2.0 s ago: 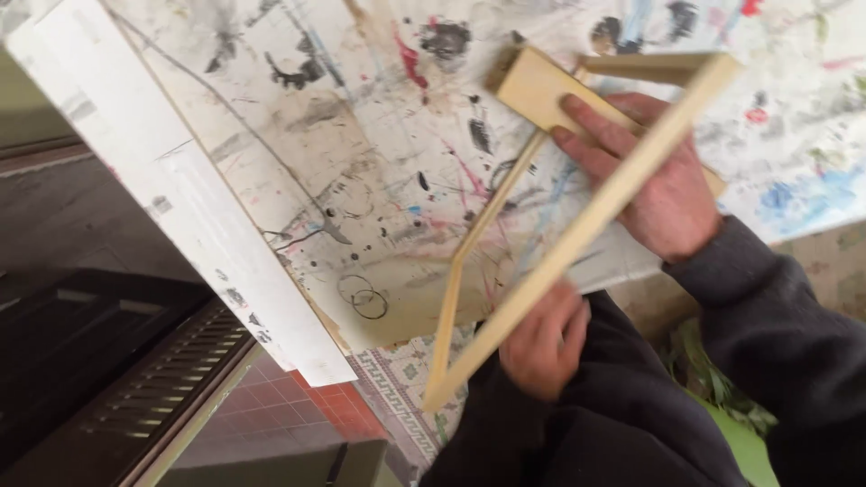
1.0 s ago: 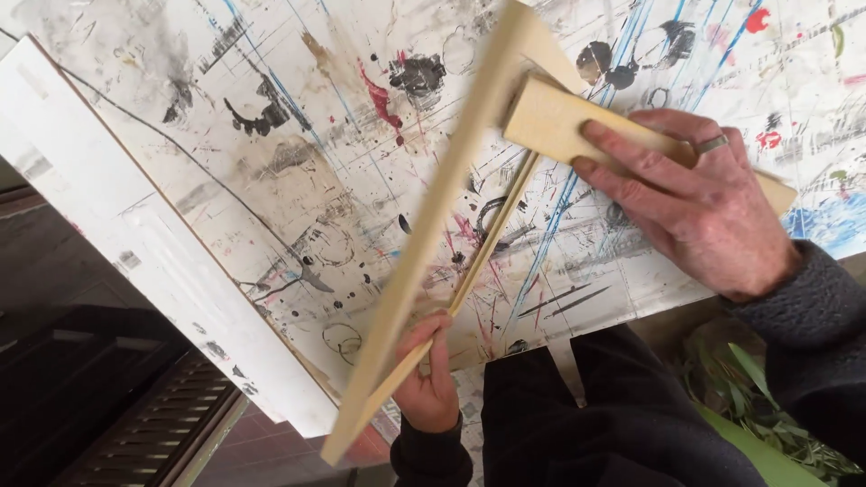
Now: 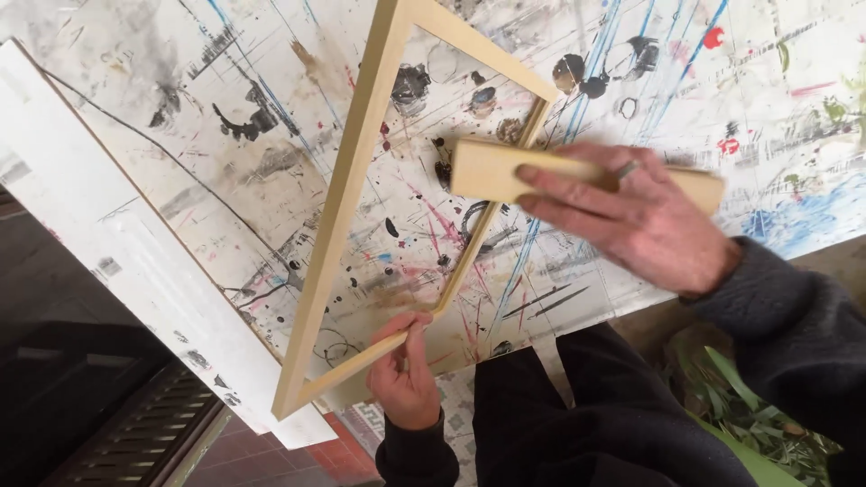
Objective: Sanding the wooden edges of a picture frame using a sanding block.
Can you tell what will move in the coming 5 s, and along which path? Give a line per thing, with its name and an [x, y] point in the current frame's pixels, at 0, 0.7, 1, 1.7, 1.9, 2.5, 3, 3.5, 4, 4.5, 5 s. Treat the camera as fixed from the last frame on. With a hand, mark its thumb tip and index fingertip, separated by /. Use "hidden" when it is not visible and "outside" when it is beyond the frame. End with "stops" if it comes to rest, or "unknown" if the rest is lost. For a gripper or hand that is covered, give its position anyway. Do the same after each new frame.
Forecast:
light wooden picture frame: [417, 200] [425, 192] [427, 181] [433, 195] [423, 196] [418, 209] [402, 229] [402, 229] [404, 220] [402, 236] [533, 346]
wooden sanding block: [586, 183] [591, 150] [592, 151] [519, 277] [528, 194] [501, 241] [489, 255] [480, 271] [489, 246] [609, 266] [488, 249]
left hand: [417, 325]/[414, 314] [414, 327]/[411, 315] [417, 317]/[412, 305] [421, 301]/[416, 289] [421, 298]/[412, 285] [423, 289]/[407, 274] [410, 293]/[385, 274] [413, 292]/[390, 271] [414, 290]/[392, 269] [385, 334]/[380, 311] [524, 428]/[492, 395]
right hand: [578, 196]/[542, 183] [559, 194]/[530, 182] [546, 194]/[520, 184] [531, 267]/[495, 251] [521, 237]/[497, 219] [501, 275]/[487, 272] [483, 297]/[467, 290] [480, 307]/[463, 299] [485, 284]/[475, 283] [597, 299]/[593, 281] [517, 262]/[490, 219]

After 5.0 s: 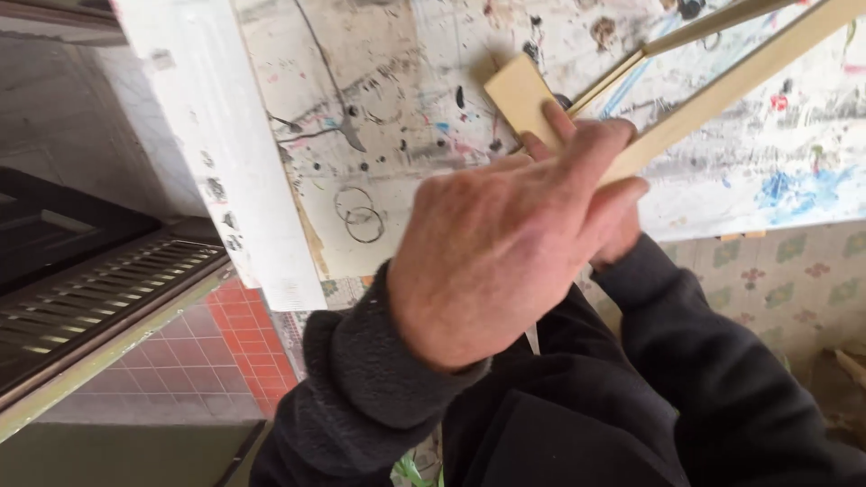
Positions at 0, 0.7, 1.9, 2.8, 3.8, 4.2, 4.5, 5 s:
light wooden picture frame: [677, 88] [611, 163] [606, 167] [614, 165] [622, 164] [642, 169] [635, 170] [631, 156]
wooden sanding block: [552, 142] [553, 154] [576, 166] [559, 152] [573, 174] [633, 130] [620, 128] [590, 182]
left hand: [625, 196]/[604, 159] [481, 216]/[474, 197] [485, 213]/[482, 199] [489, 224]/[488, 202] [488, 218]/[487, 202] [501, 225]/[505, 204] [497, 220]/[496, 210] [508, 222]/[503, 208]
right hand: [583, 150]/[558, 121] [531, 174]/[530, 152] [553, 161]/[549, 147] [546, 179]/[540, 156] [666, 138]/[612, 122] [664, 134]/[606, 123] [593, 161]/[584, 131] [667, 130]/[637, 134]

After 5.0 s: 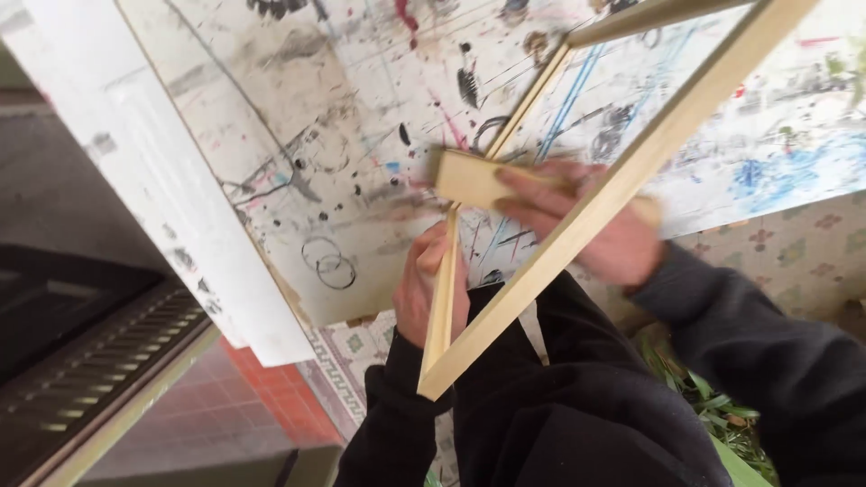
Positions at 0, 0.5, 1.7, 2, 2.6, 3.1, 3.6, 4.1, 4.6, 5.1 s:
light wooden picture frame: [575, 169] [575, 170] [567, 169] [560, 165] [556, 170] [545, 158] [403, 121] [395, 120] [397, 114] [391, 109]
wooden sanding block: [545, 193] [567, 141] [617, 128] [630, 114] [570, 126] [569, 128] [573, 119] [582, 88] [591, 85] [587, 113]
left hand: [462, 255]/[449, 246] [458, 253]/[447, 249] [457, 251]/[445, 252] [459, 253]/[449, 245] [460, 254]/[447, 253] [461, 256]/[446, 252] [425, 239]/[414, 229] [418, 238]/[407, 227] [415, 232]/[402, 221] [409, 227]/[395, 217]
right hand: [616, 126]/[584, 137] [560, 162]/[537, 142] [591, 119]/[587, 95] [576, 155]/[577, 120] [554, 150]/[527, 124] [556, 160]/[535, 135] [556, 157]/[536, 124] [557, 129]/[538, 101] [565, 127]/[536, 109] [551, 148]/[535, 135]

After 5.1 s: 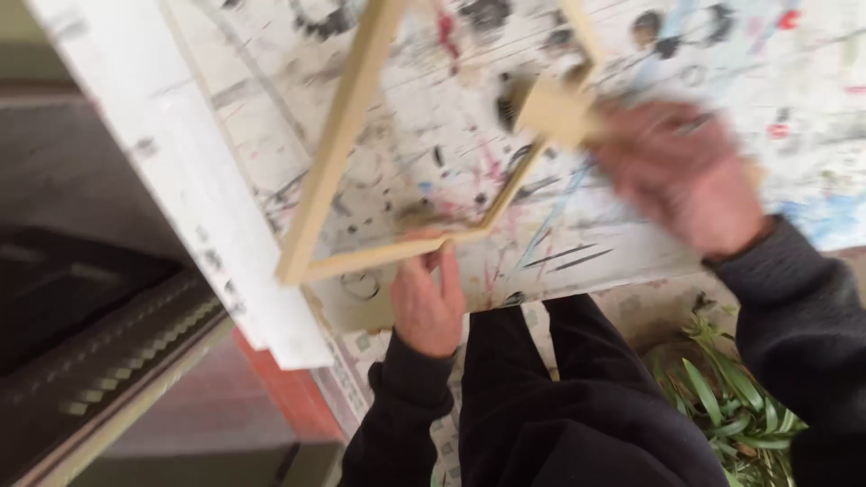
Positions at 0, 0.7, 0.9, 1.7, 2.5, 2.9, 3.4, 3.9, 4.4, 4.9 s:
light wooden picture frame: [440, 124] [439, 140] [434, 130] [429, 133] [424, 137] [450, 140] [606, 115] [591, 190] [585, 217] [576, 213]
wooden sanding block: [636, 142] [564, 173] [586, 173] [554, 214] [535, 228] [620, 175] [639, 246] [529, 217] [532, 205] [541, 204]
left hand: [447, 241]/[434, 230] [452, 236]/[440, 225] [447, 229]/[434, 219] [448, 225]/[432, 210] [443, 236]/[430, 221] [455, 250]/[442, 238] [530, 267]/[514, 239] [523, 348]/[488, 248] [478, 272]/[460, 256] [474, 266]/[460, 255]
right hand: [594, 172]/[581, 159] [550, 195]/[536, 182] [555, 199]/[545, 189] [540, 245]/[521, 220] [533, 241]/[515, 220] [599, 203]/[589, 186] [616, 274]/[601, 238] [521, 244]/[508, 214] [515, 232]/[505, 208] [520, 241]/[515, 223]

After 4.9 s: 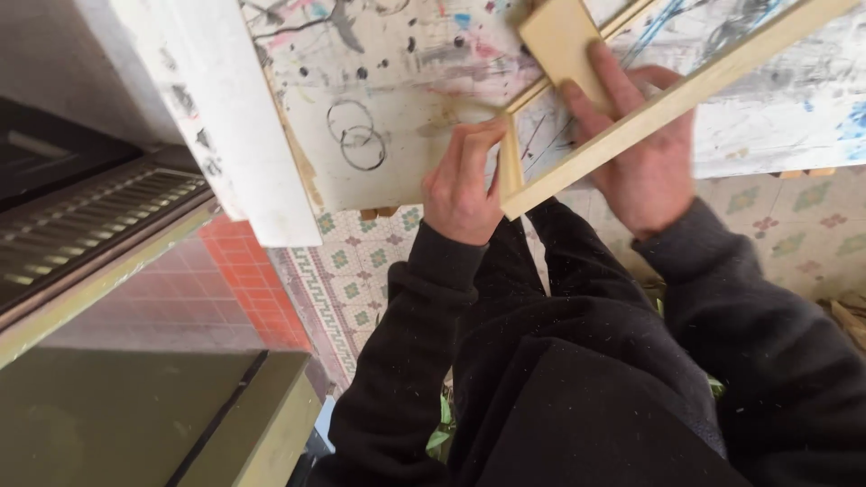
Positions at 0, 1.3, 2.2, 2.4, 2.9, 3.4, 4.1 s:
light wooden picture frame: [656, 74] [687, 57] [659, 74] [663, 71] [667, 64] [673, 62] [650, 57]
wooden sanding block: [595, 81] [686, 48] [643, 23] [701, 32] [713, 48] [708, 56] [598, 56]
left hand: [507, 148]/[496, 126] [519, 154]/[506, 124] [551, 97]/[553, 73] [546, 100]/[550, 76] stops
right hand: [557, 132]/[560, 104] [644, 93]/[629, 78] [642, 45]/[636, 4] [662, 83]/[665, 55] [655, 67]/[660, 33] [652, 75]/[665, 32] [606, 74]/[612, 30]

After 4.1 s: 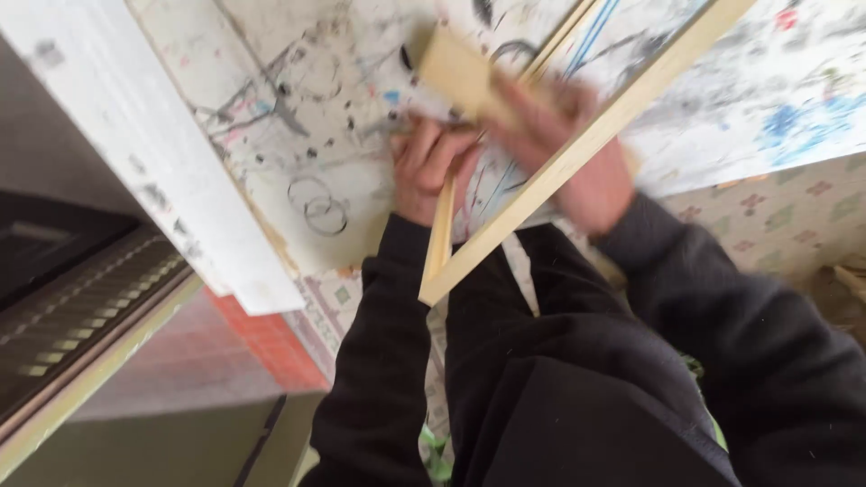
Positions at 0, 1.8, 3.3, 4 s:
light wooden picture frame: [568, 115] [576, 103] [577, 134] [588, 120]
wooden sanding block: [525, 115] [665, 55] [607, 60] [634, 90]
left hand: [483, 160]/[478, 145] [484, 160]/[483, 142] [516, 129]/[517, 112] [516, 128]/[518, 117]
right hand: [537, 128]/[532, 93] [664, 75]/[601, 57] [590, 86]/[577, 60] [588, 107]/[585, 67]

